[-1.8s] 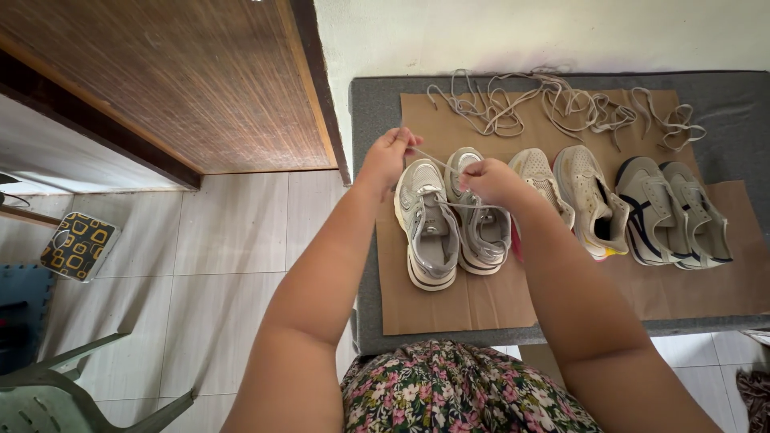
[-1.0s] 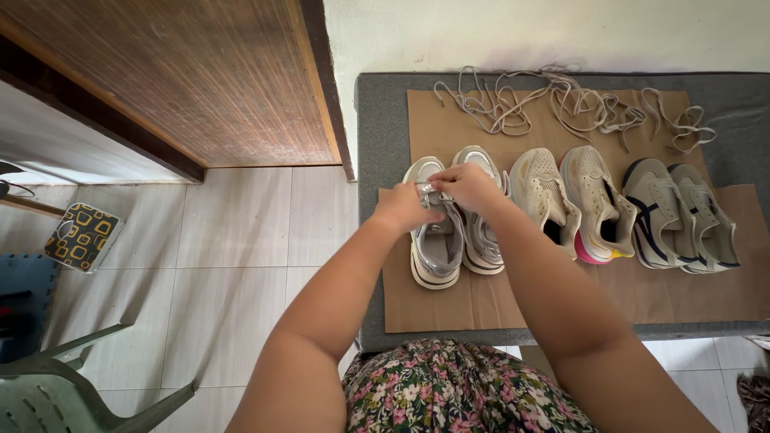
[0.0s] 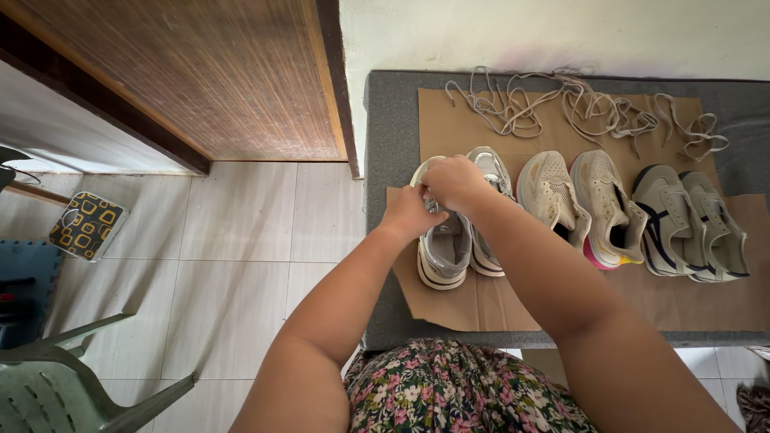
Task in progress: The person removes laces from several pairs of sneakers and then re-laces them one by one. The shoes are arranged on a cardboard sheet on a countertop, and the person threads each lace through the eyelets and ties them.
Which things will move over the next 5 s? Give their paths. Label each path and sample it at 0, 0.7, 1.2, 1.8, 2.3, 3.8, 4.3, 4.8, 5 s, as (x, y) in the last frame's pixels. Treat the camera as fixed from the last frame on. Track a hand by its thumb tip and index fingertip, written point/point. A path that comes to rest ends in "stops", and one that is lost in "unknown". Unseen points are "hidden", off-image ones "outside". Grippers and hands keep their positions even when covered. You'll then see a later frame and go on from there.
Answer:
light gray shoelace: (432, 201) (433, 198) (435, 194) (460, 194) (455, 199) (457, 210) (450, 190) (454, 203) (453, 205)
left hand: (446, 218)/(428, 197) (437, 210)/(428, 199) (435, 208)/(428, 201) (432, 207)/(428, 189) (431, 209)/(430, 186) (446, 211)/(452, 187) (420, 142)/(427, 139) (437, 176)/(434, 162) (442, 202)/(443, 197)
right hand: (431, 192)/(433, 193) (438, 193)/(431, 192) (441, 203)/(438, 200) (526, 131)/(524, 128) (482, 207)/(477, 210) (457, 201)/(459, 201) (548, 157)/(549, 155) (470, 180)/(465, 185) (462, 195)/(458, 188)

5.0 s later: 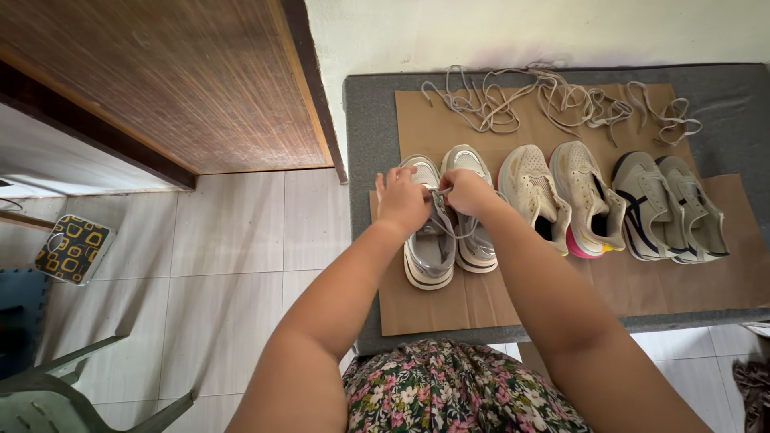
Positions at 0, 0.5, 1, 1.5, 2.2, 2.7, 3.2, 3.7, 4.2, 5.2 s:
left hand: (427, 206)/(428, 201) (431, 205)/(432, 199) (405, 158)/(408, 157) (420, 188)/(431, 175) (429, 200)/(430, 197) (423, 202)/(428, 194) (424, 219)/(425, 206) (421, 217)/(432, 208) (430, 187)/(431, 185) (407, 111)/(410, 108)
right hand: (447, 197)/(443, 191) (441, 197)/(438, 188) (434, 202)/(426, 176) (479, 134)/(475, 163) (446, 211)/(452, 209) (449, 231)/(447, 233) (444, 231)/(445, 230) (450, 199)/(459, 198) (449, 211)/(454, 205) (477, 170)/(471, 174)

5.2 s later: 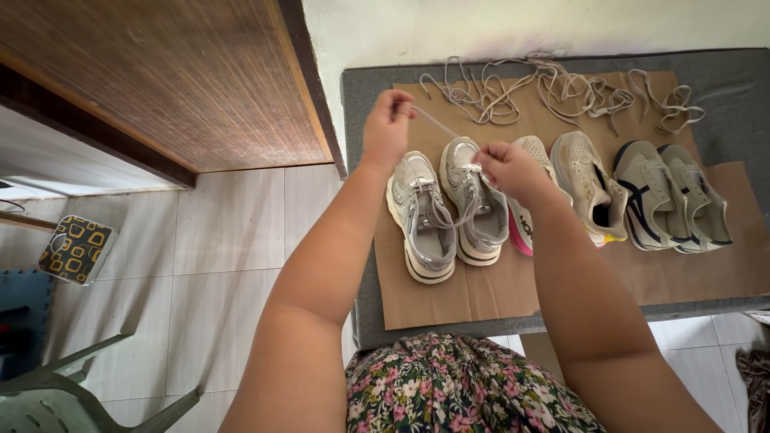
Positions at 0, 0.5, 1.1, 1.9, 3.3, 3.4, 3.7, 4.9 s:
light gray shoelace: (452, 209) (436, 204) (437, 207) (436, 202) (453, 200) (454, 207) (449, 213) (449, 214)
left hand: (406, 104)/(409, 101) (421, 186)/(421, 178) (426, 207)/(426, 210) (433, 204)/(429, 199) (432, 200)/(435, 185) (427, 201)/(432, 188) (423, 195)/(429, 194) (433, 192)/(423, 187)
right hand: (478, 162)/(472, 167) (439, 190)/(438, 188) (438, 191)/(439, 192) (438, 192)/(438, 194) (469, 156)/(463, 177) (465, 163)/(466, 188) (458, 202)/(472, 218) (458, 214)/(455, 213)

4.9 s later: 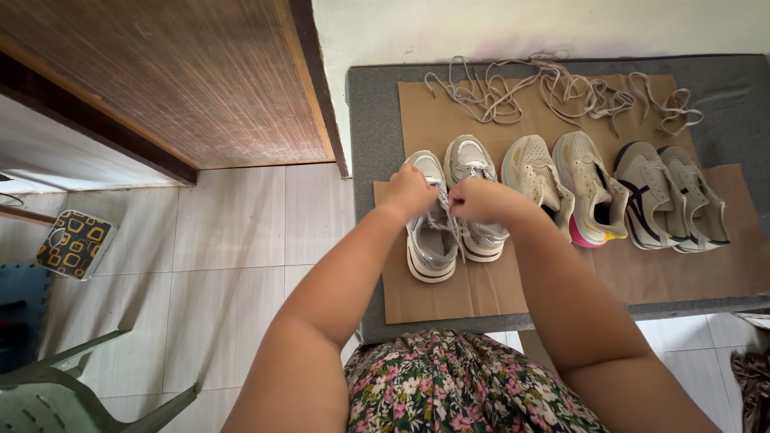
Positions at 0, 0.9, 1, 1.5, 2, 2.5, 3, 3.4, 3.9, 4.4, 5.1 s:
light gray shoelace: (448, 210) (420, 190) (421, 190) (424, 194) (415, 189) (419, 179) (423, 181) (425, 187) (426, 190) (422, 186) (450, 187)
left hand: (432, 189)/(422, 184) (397, 206)/(394, 215) (394, 211)/(390, 219) (393, 206)/(388, 210) (399, 178)/(398, 181) (351, 202)/(354, 206) (391, 209)/(390, 201) (419, 199)/(415, 194) (422, 200)/(416, 194) (426, 199)/(415, 187) (426, 194)/(421, 174)
right hand: (457, 211)/(454, 210) (452, 113)/(446, 125) (451, 119)/(446, 125) (465, 170)/(470, 145) (417, 183)/(414, 182) (456, 140)/(456, 148) (438, 148)/(438, 152) (433, 188)/(435, 190) (437, 200)/(434, 192) (428, 202)/(431, 187) (485, 176)/(474, 162)

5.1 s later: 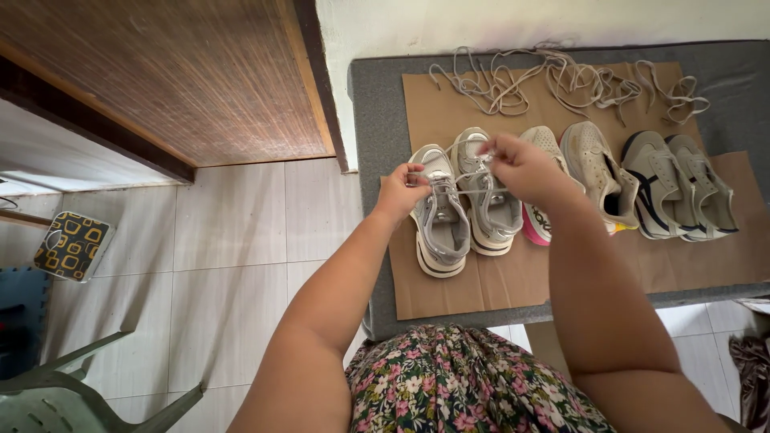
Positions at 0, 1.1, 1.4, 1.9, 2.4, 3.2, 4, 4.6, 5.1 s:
white and silver sneaker: (439, 212) (440, 213) (440, 211) (439, 210) (438, 210) (431, 217) (431, 217) (431, 217) (419, 217)
light gray shoelace: (455, 182) (447, 185) (446, 192) (444, 193) (466, 189) (436, 182) (446, 196) (431, 192) (416, 188)
left hand: (429, 189)/(423, 169) (448, 197)/(441, 176) (438, 206)/(430, 181) (434, 204)/(427, 184) (453, 178)/(448, 176) (400, 155)/(392, 146) (430, 168)/(431, 148) (418, 197)/(411, 188) (414, 196)/(416, 185)
right hand: (490, 169)/(479, 156) (452, 197)/(448, 193) (452, 207)/(448, 205) (456, 210)/(450, 209) (492, 180)/(497, 178) (435, 130)/(432, 132) (438, 155)/(438, 150) (435, 178)/(434, 180) (423, 181)/(425, 181)

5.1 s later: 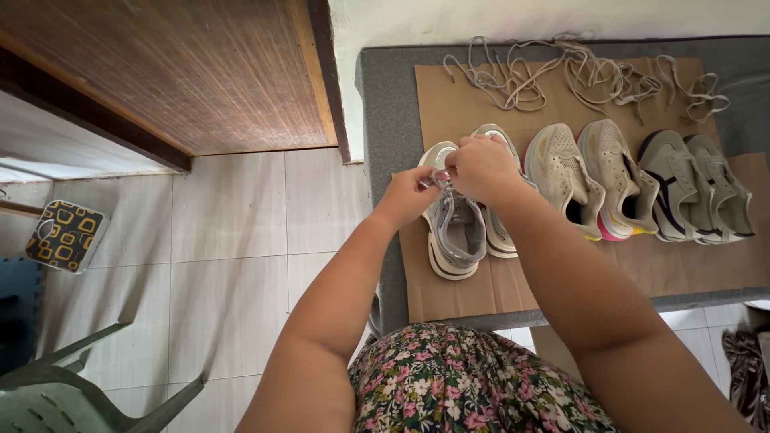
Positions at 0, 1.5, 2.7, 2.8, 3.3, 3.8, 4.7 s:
light gray shoelace: (443, 179) (444, 188) (445, 184) (446, 184) (445, 182) (445, 183) (493, 181)
left hand: (440, 187)/(442, 175) (430, 187)/(423, 186) (433, 190)/(425, 189) (436, 193)/(429, 191) (435, 191)/(430, 187) (434, 186)/(428, 183) (444, 175)/(444, 164)
right hand: (451, 172)/(453, 172) (444, 207)/(451, 202) (445, 202)/(451, 199) (450, 196)/(448, 192) (444, 199)/(447, 190) (445, 200)/(447, 194) (646, 123)/(644, 128)

